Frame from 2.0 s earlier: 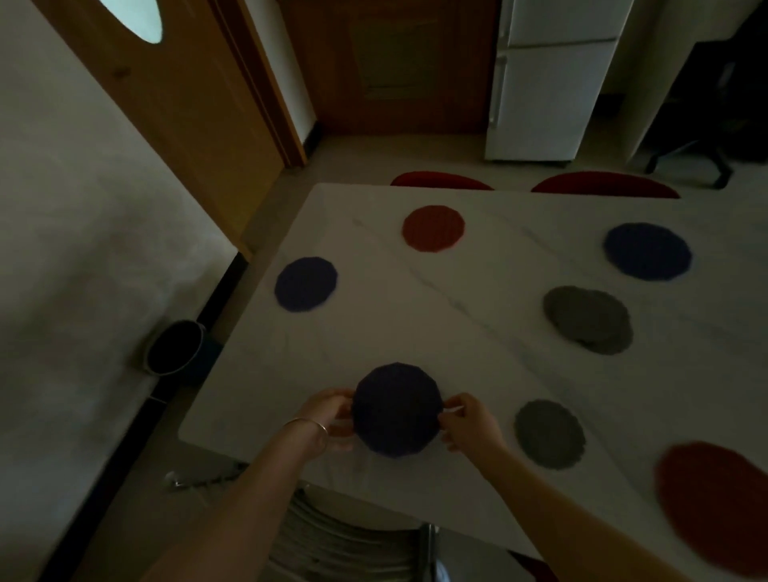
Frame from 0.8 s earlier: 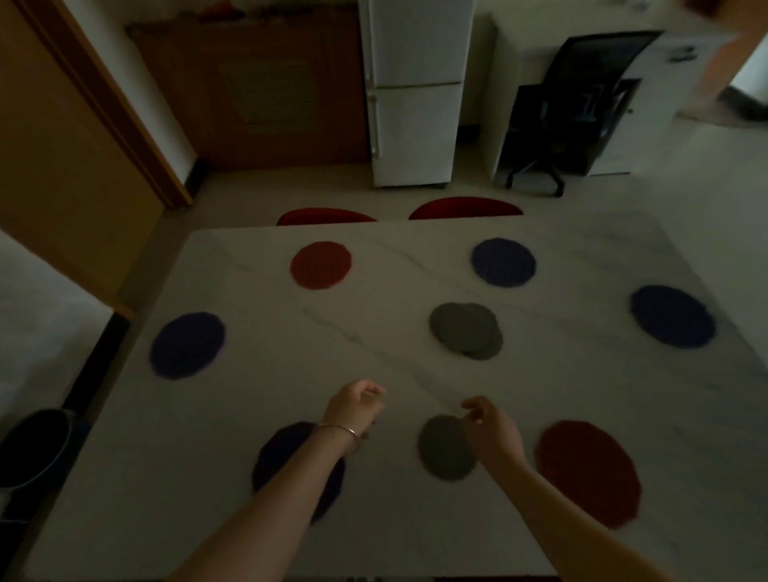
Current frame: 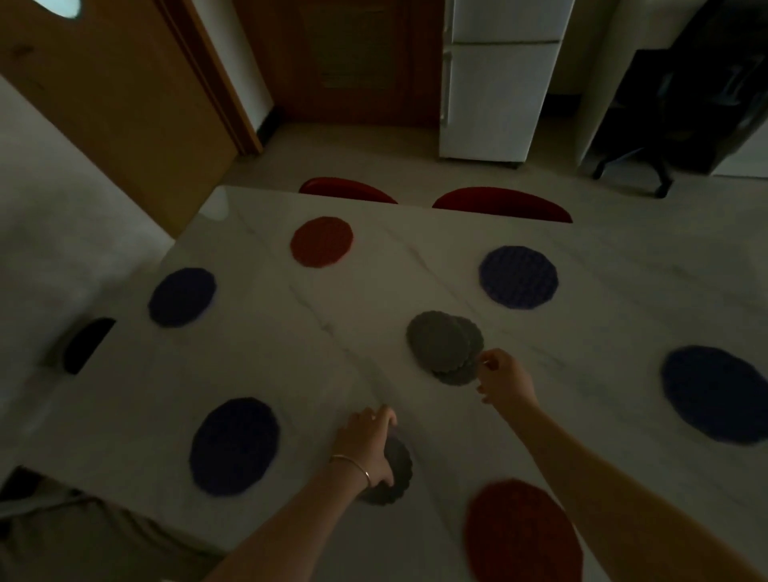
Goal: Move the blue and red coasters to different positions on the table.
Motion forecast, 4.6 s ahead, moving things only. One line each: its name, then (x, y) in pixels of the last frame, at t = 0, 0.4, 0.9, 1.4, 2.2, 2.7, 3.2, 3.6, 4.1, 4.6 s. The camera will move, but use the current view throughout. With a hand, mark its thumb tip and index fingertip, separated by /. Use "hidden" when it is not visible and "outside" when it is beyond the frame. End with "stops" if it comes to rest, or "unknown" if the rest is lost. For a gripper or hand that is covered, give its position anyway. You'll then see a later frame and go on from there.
gray scalloped coaster: (386, 470) (403, 422) (435, 326) (459, 337) (458, 340) (453, 337) (455, 339) (456, 339) (456, 341) (457, 353)
gray scalloped coaster: (445, 347) (445, 347) (445, 347) (445, 347) (456, 360) stops
left hand: (394, 482)/(392, 425) (409, 421)/(407, 402) (441, 329)/(416, 307) (457, 357)/(430, 336) (454, 361)/(431, 347) (448, 353)/(438, 362) (446, 353)/(442, 359) (449, 354)/(443, 354) (449, 349)/(434, 338) (393, 313)/(414, 326)
right hand: (482, 366)/(473, 361) (484, 359)/(476, 353) (484, 353)/(494, 343) (481, 361)/(479, 363) (470, 355)/(471, 356) (453, 349)/(476, 348) (453, 347)/(477, 348) (460, 349)/(486, 353) stops

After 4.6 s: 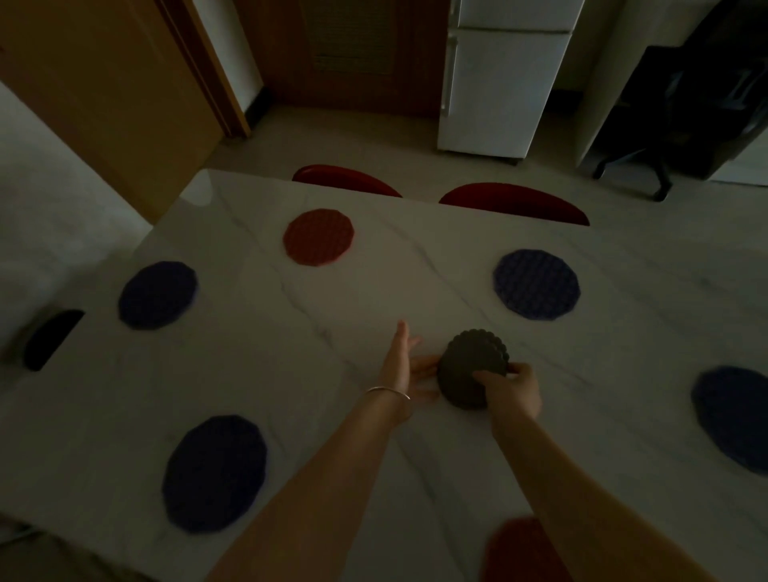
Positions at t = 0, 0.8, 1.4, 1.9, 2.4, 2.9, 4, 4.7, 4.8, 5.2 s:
gray scalloped coaster: (473, 368) (437, 357) (369, 433) (310, 517) stops
gray scalloped coaster: hidden hidden (303, 422) (229, 431) (250, 458) (372, 488) outside stops
gray scalloped coaster: hidden hidden hidden hidden hidden hidden (572, 546) (744, 567) outside outside
gray scalloped coaster: (470, 373) (416, 366) (236, 443) (145, 468) (167, 499) (304, 549) outside outside outside outside
left hand: (403, 322)/(423, 336) (405, 344)/(423, 336) (265, 430)/(289, 390) (185, 449)/(194, 413) (205, 471)/(220, 430) (339, 496)/(353, 445) (567, 564)/(574, 532) outside/(738, 542) outside outside
right hand: (474, 370)/(503, 365) (449, 357)/(469, 339) (386, 449)/(397, 446) (329, 525)/(337, 513) (323, 526)/(344, 504) (399, 510)/(413, 522) outside outside outside outside

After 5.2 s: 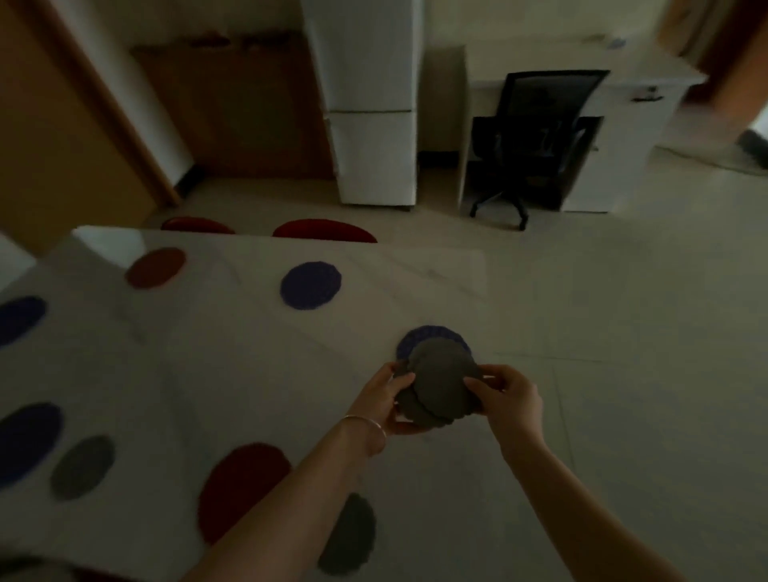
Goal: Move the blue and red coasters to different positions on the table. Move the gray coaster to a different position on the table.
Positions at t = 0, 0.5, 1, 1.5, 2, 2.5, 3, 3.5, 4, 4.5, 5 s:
gray scalloped coaster: (446, 380) (477, 347) (442, 282) (436, 292) stops
gray scalloped coaster: hidden (430, 342) (388, 287) (387, 314) (429, 331) (415, 250) (375, 174) (300, 178) (236, 234) (240, 275) (245, 278)
gray scalloped coaster: hidden hidden hidden hidden hidden hidden hidden (312, 221) (269, 256) (302, 271) (300, 266)
gray scalloped coaster: (422, 391) (437, 373) (397, 310) (407, 331) (458, 341) (434, 272) (383, 199) (314, 222) (271, 253) (302, 265) (299, 261)
left hand: (417, 373)/(417, 365) (427, 359)/(422, 346) (379, 298)/(373, 292) (386, 330)/(377, 325) (441, 344)/(428, 348) (417, 267)/(408, 265) (388, 200)/(370, 197) (316, 224)/(302, 232) (276, 257)/(263, 261) (310, 261)/(308, 275) (308, 254)/(308, 272)
right hand: (467, 377)/(475, 370) (496, 339)/(505, 334) (452, 272)/(456, 265) (438, 273)/(433, 273) (442, 270)/(432, 273) (419, 231)/(413, 232) (381, 166)/(377, 164) (302, 173)/(299, 167) (233, 225)/(227, 224) (222, 268)/(222, 270) (226, 269)/(225, 279)

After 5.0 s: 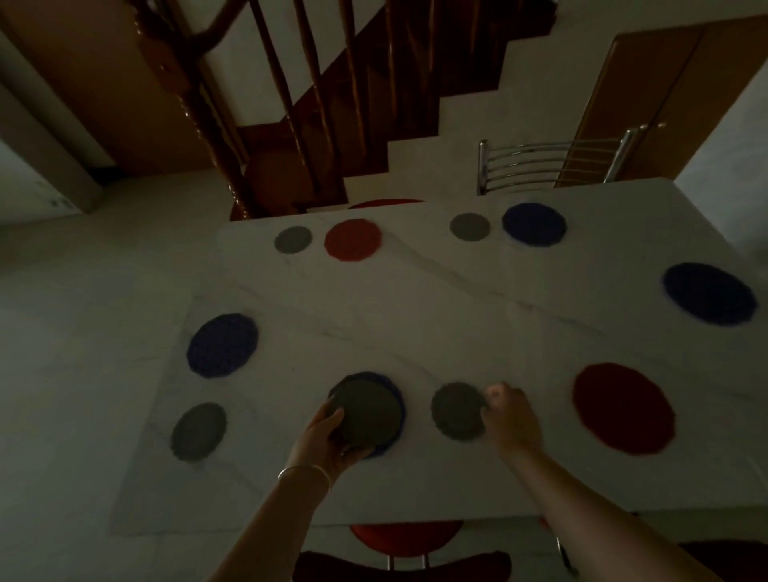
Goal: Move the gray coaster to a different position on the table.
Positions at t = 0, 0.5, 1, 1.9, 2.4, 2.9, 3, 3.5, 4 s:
gray scalloped coaster: (366, 412) (492, 392) (711, 393) (729, 401) stops
gray scalloped coaster: (365, 414) (487, 392) (649, 381) (681, 431) (705, 410) outside outside outside (691, 221)
left hand: (347, 414)/(347, 398) (475, 390)/(474, 371) (637, 383)/(640, 364) (666, 439)/(662, 413) (690, 415)/(689, 392) outside outside outside (736, 273)/(717, 265)
right hand: (489, 408)/(487, 401) (515, 392)/(523, 383) (744, 403)/(758, 397) (760, 402)/(757, 387) (765, 414)/(747, 392) outside outside outside (699, 212)/(687, 204)

